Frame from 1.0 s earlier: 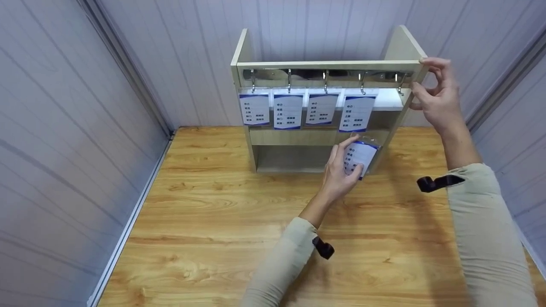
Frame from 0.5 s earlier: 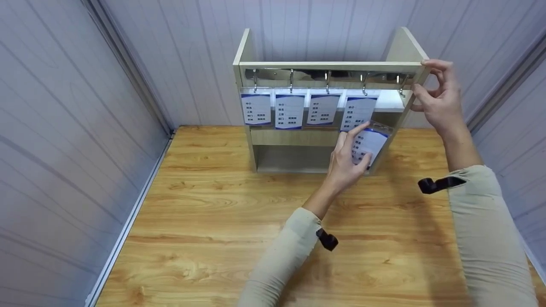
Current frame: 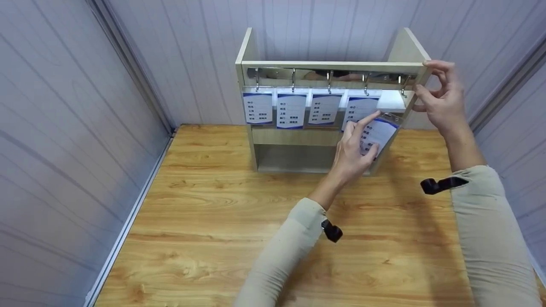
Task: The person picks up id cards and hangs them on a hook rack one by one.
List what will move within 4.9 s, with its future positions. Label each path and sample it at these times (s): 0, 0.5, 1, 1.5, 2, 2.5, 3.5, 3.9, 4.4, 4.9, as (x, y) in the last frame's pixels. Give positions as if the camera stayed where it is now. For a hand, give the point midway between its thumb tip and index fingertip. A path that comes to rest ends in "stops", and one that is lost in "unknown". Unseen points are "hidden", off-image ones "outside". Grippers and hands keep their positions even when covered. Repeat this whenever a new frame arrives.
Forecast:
white and blue ID card in clear holder: (378, 136) (386, 126) (393, 117) (394, 114) (394, 113) (395, 113) (393, 119) stops
left hand: (374, 129) (381, 120) (389, 113) (390, 108) (391, 108) (391, 109) (385, 119) (385, 127) (373, 144) (354, 160)

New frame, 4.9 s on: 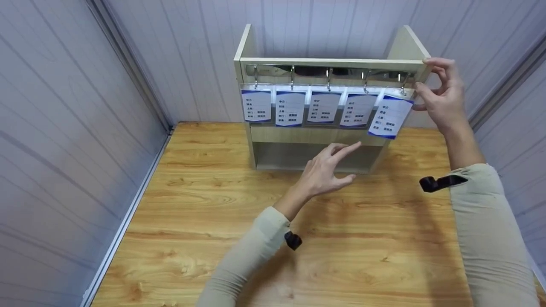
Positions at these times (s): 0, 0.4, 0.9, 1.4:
left hand: (354, 158) (332, 162) (308, 161) (276, 164)

